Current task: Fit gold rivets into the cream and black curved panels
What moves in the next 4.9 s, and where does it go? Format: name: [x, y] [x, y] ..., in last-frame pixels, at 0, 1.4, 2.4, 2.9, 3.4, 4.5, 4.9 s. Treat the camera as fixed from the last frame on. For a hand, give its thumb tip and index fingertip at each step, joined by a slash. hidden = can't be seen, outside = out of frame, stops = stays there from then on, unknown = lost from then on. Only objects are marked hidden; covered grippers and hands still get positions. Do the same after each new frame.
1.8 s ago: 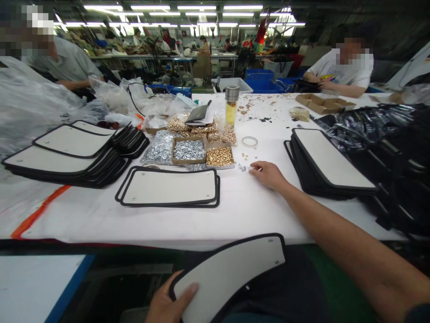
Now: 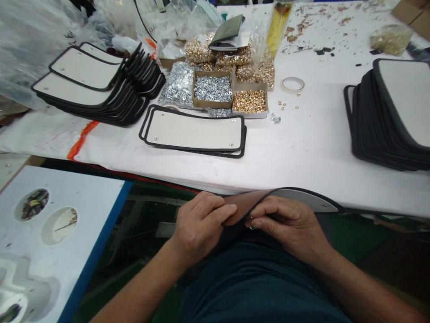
cream panel with black trim: [265, 196] [259, 205] [258, 208] [258, 209] [259, 213] [255, 215] [243, 226]
small metal rivet: [250, 223] [239, 210] [240, 231] [242, 232] [243, 232] [245, 232] [242, 231]
left hand: [223, 213]/[236, 209] [235, 211]/[239, 207] [229, 245]/[239, 249] [233, 244]/[239, 244] [228, 243]/[246, 239] [228, 241]/[248, 238] [229, 240]/[246, 237]
right hand: [250, 222]/[249, 222] [241, 207]/[246, 186] [253, 231]/[246, 234] [253, 237]/[243, 233] [253, 238]/[247, 234] [258, 237]/[254, 237] [254, 234]/[247, 232]

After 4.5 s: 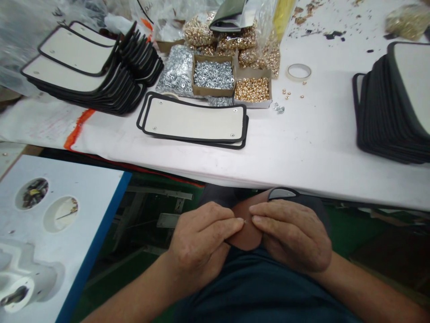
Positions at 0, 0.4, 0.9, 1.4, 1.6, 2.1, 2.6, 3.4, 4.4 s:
cream panel with black trim: [255, 205] [243, 215] [239, 196] [203, 177] [216, 177] [230, 195] [243, 198] [233, 203] [225, 200]
small metal rivet: [245, 221] [241, 219] [243, 189] [231, 130] [245, 140] [271, 165] hidden hidden hidden
small metal rivet: hidden hidden hidden hidden hidden [288, 105] [269, 208] [260, 212] [238, 175]
left hand: [227, 229]/[248, 226] [228, 228]/[245, 226] [232, 201]/[246, 196] [179, 130]/[179, 130] [205, 138]/[202, 136] [224, 169]/[235, 162] [226, 199]/[237, 198] [232, 190]/[238, 190] [237, 175]/[238, 178]
right hand: [258, 226]/[253, 225] [253, 222]/[246, 221] [253, 194]/[250, 196] [286, 98]/[284, 100] [279, 102]/[280, 99] [288, 101]/[287, 107] [273, 210]/[270, 211] [265, 216]/[263, 216] [245, 178]/[239, 177]

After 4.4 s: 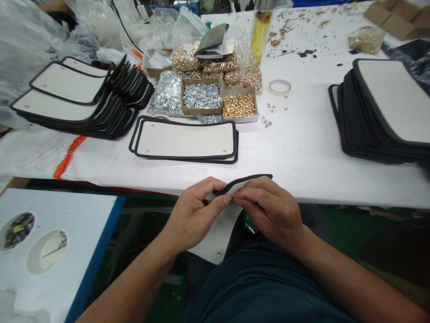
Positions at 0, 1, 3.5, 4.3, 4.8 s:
cream panel with black trim: [222, 224] [225, 230] [180, 132] stops
cream panel with black trim: [395, 100] [395, 100] [232, 201] [213, 204] [220, 213]
small metal rivet: [232, 196] [235, 206] hidden hidden hidden
left hand: [232, 196]/[233, 198] [231, 218]/[240, 218] [208, 173]/[204, 163] [206, 165]/[204, 156] [206, 180]/[211, 170]
right hand: [239, 199]/[234, 199] [243, 209]/[244, 208] unknown

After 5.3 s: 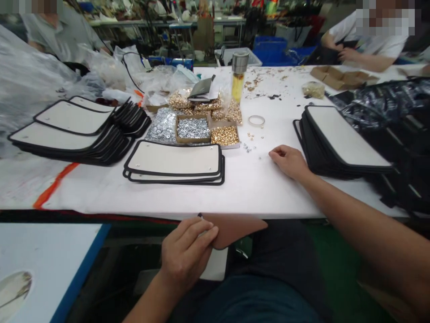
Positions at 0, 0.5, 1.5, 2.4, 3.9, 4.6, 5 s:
cream panel with black trim: [225, 238] [229, 234] [219, 241] [206, 244] [209, 245] [210, 254] [212, 248]
small metal rivet: [271, 154] [270, 158] [238, 244] [213, 219] [217, 218] hidden hidden
left hand: [211, 232]/[220, 230] [217, 235]/[223, 234] [217, 228]/[221, 229] [212, 217]/[211, 224] [214, 223]/[219, 219] [210, 244]/[218, 242] [208, 251]/[215, 254]
right hand: [272, 152]/[271, 156] [266, 158]/[264, 159] [240, 252]/[239, 251] [218, 222]/[213, 221] [219, 219]/[221, 206] [224, 237]/[223, 237] [227, 241]/[224, 242]

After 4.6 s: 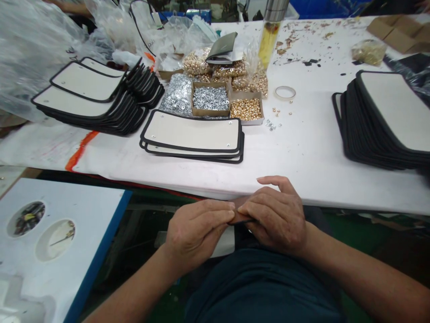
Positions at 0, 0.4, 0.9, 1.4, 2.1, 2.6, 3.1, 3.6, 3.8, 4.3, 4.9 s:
cream panel with black trim: [228, 229] [230, 223] [232, 223] [227, 221] [225, 223] [227, 223] [226, 224] [229, 226] [235, 224] [219, 208] [226, 214]
small metal rivet: hidden hidden hidden hidden [235, 204] [235, 204] [235, 205] [235, 207] [240, 215] [198, 177] hidden
left hand: [228, 219]/[238, 218] [224, 225]/[233, 229] [226, 226]/[235, 226] [226, 213]/[235, 209] [232, 203]/[235, 206] [232, 204]/[235, 206] [231, 210]/[239, 204] [231, 220]/[239, 216] [232, 224]/[243, 221] [195, 180]/[190, 168] [220, 189]/[226, 197]
right hand: [243, 214]/[242, 214] [246, 218]/[243, 219] [246, 228]/[242, 225] [247, 208]/[244, 219] [240, 202]/[239, 202] [242, 202]/[240, 203] [239, 202]/[246, 199] [240, 215]/[240, 210] [246, 221]/[244, 213] [251, 171]/[252, 174] [285, 120]/[281, 118]

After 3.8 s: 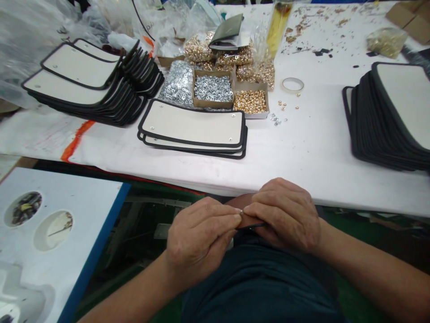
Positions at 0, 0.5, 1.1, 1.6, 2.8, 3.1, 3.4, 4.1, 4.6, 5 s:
cream panel with black trim: [236, 223] [219, 205] [227, 211] [226, 217] [255, 197] [271, 206] [271, 211] [271, 209] [273, 209] [274, 211]
small metal rivet: [241, 213] [198, 172] hidden hidden [197, 216] [219, 229] [232, 250] [233, 246] [229, 238] [229, 242]
small metal rivet: hidden hidden hidden [288, 119] [299, 109] [244, 194] [236, 200] [234, 204] [236, 208] [238, 207]
left hand: [233, 222]/[245, 220] [195, 175]/[190, 162] [221, 185]/[227, 193] [218, 205]/[230, 203] [213, 174]/[212, 169] [227, 189]/[225, 184] [234, 205]/[235, 197] [234, 207]/[234, 196] [236, 209]/[241, 200] [237, 206]/[239, 202]
right hand: [247, 220]/[246, 211] [254, 167]/[256, 170] [292, 113]/[288, 111] [286, 116]/[287, 118] [295, 112]/[292, 114] [248, 193]/[246, 194] [238, 202]/[235, 202] [236, 205]/[236, 207] [236, 206]/[237, 190] [241, 207]/[236, 190]

